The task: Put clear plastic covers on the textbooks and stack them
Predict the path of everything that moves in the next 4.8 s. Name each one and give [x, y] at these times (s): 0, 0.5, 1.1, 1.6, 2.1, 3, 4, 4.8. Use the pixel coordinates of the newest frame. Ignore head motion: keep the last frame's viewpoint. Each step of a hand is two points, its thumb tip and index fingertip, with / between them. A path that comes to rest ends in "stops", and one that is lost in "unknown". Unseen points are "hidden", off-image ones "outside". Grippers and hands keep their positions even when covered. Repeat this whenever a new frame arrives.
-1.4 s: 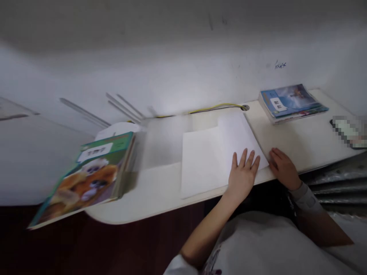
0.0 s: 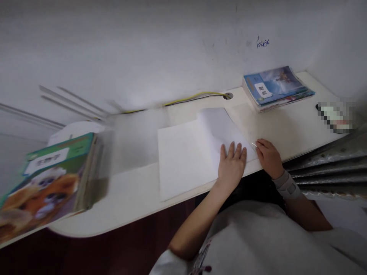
left hand: [242, 159]/[245, 149] [241, 157]/[244, 148] [245, 162]/[250, 151] [247, 162]/[251, 153] [250, 157]/[249, 152] [240, 129]/[234, 120] [239, 130]/[237, 120] [245, 145]/[237, 129]
right hand: [257, 148]/[252, 143] [258, 148]/[253, 143] [259, 148]/[254, 141] [256, 149]/[254, 142] [252, 145]/[249, 135] [243, 139]/[242, 129] [238, 127]/[238, 117] [244, 125]/[241, 120]

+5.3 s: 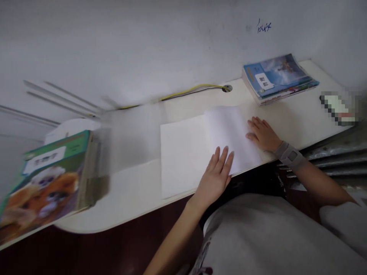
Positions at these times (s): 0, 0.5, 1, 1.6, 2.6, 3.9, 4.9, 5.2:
blue math textbook: [209, 150] [213, 148] [215, 147] [217, 146] [217, 146] [213, 143] [219, 143] [222, 143]
left hand: [228, 172]/[235, 153] [232, 169]/[241, 158] [233, 171]/[243, 161] [230, 126]/[230, 118] [230, 109]/[229, 109] [234, 107]/[232, 108] [199, 121]/[200, 114] [164, 164]/[160, 154]
right hand: [246, 134]/[247, 122] [245, 138]/[247, 123] [245, 137]/[247, 123] [246, 135]/[249, 122] [239, 125]/[242, 113] [292, 112]/[287, 106] [243, 124]/[239, 117] [248, 138]/[242, 130]

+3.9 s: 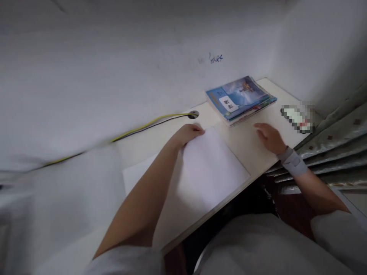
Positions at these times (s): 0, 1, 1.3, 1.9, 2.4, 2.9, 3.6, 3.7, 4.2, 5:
blue math textbook: [186, 180] [193, 179] [196, 178] [196, 179] [190, 189] [190, 186] [188, 187] [188, 186] [191, 183] [195, 181]
clear plastic book cover: [188, 178] [192, 177] [194, 178] [194, 180] [188, 189] [189, 185] [186, 187] [186, 187] stops
left hand: [204, 134]/[203, 135] [164, 161]/[164, 152] [123, 228]/[116, 214] [135, 225]/[136, 210] [124, 243]/[129, 229] [100, 238]/[118, 215] [127, 226]/[116, 213] [133, 222]/[120, 212] [146, 215]/[132, 207] [135, 223]/[132, 212]
right hand: [261, 130]/[255, 124] [217, 150]/[211, 143] [225, 165]/[217, 156] [225, 171]/[217, 161] [222, 181]/[212, 170] [216, 177]/[207, 165] [219, 174]/[209, 162] [219, 175]/[210, 162] [221, 190]/[212, 177] [232, 203]/[232, 182]

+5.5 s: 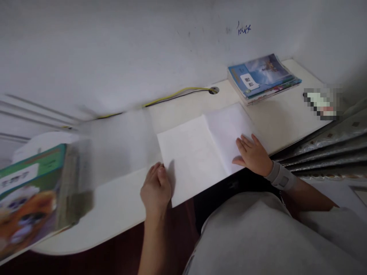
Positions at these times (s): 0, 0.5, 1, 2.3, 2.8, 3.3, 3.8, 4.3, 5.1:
blue math textbook: [212, 151] [213, 150] [215, 150] [215, 149] [207, 149] [236, 140] [237, 138] [232, 132] [226, 137]
clear plastic book cover: [205, 154] [205, 153] [206, 152] [206, 154] [199, 158] [205, 153] [203, 153] [199, 149] [200, 151]
left hand: [162, 171]/[165, 165] [164, 170]/[167, 165] [162, 172]/[161, 166] [161, 161]/[158, 161] [171, 142]/[173, 147] [215, 143]/[212, 136] [217, 150]/[208, 137] [217, 145]/[206, 134] [200, 157]/[188, 143]
right hand: [230, 161]/[233, 142] [225, 139]/[222, 127] [231, 135]/[228, 122] [223, 167]/[217, 152] [223, 161]/[214, 146] [248, 123]/[241, 129] [247, 129]/[244, 123] unknown

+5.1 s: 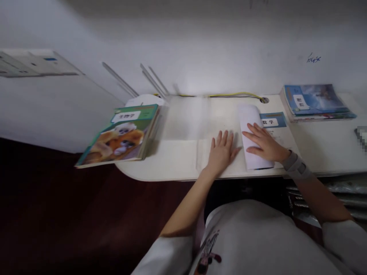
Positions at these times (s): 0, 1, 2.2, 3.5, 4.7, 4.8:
blue math textbook: [270, 140] [261, 141] stops
left hand: [238, 149]/[233, 134] [228, 152]/[224, 142] [219, 150]/[222, 146] [222, 124]/[224, 125] stops
right hand: [246, 149]/[242, 133] [233, 123]/[236, 109] [230, 135]/[231, 128] [227, 140]/[227, 126] [240, 122]/[245, 109] [239, 124]/[243, 110]

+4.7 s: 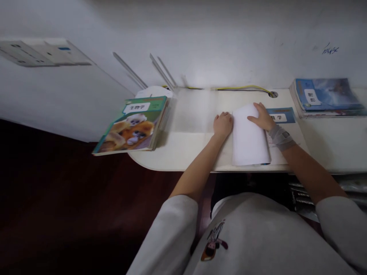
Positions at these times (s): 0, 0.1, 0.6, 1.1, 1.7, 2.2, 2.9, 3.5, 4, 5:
blue math textbook: [268, 135] [267, 136] [267, 136] [268, 136] [265, 136] [264, 136] [263, 137] [263, 136] [261, 137] [261, 140]
left hand: [229, 118]/[232, 121] [227, 118]/[231, 121] [229, 119]/[230, 121] [227, 118]/[229, 120] [232, 154]/[224, 139] [249, 169]/[248, 150] [243, 167]/[248, 156] [244, 165]/[247, 155] [242, 168]/[247, 155] [223, 132]/[225, 124]
right hand: [247, 116]/[252, 103] [246, 119]/[251, 104] [248, 119]/[251, 104] [243, 122]/[242, 111] [248, 162]/[245, 140] [252, 156]/[246, 138] [246, 123]/[245, 107] [247, 120]/[248, 106] [243, 124]/[244, 112] [239, 125]/[240, 115]

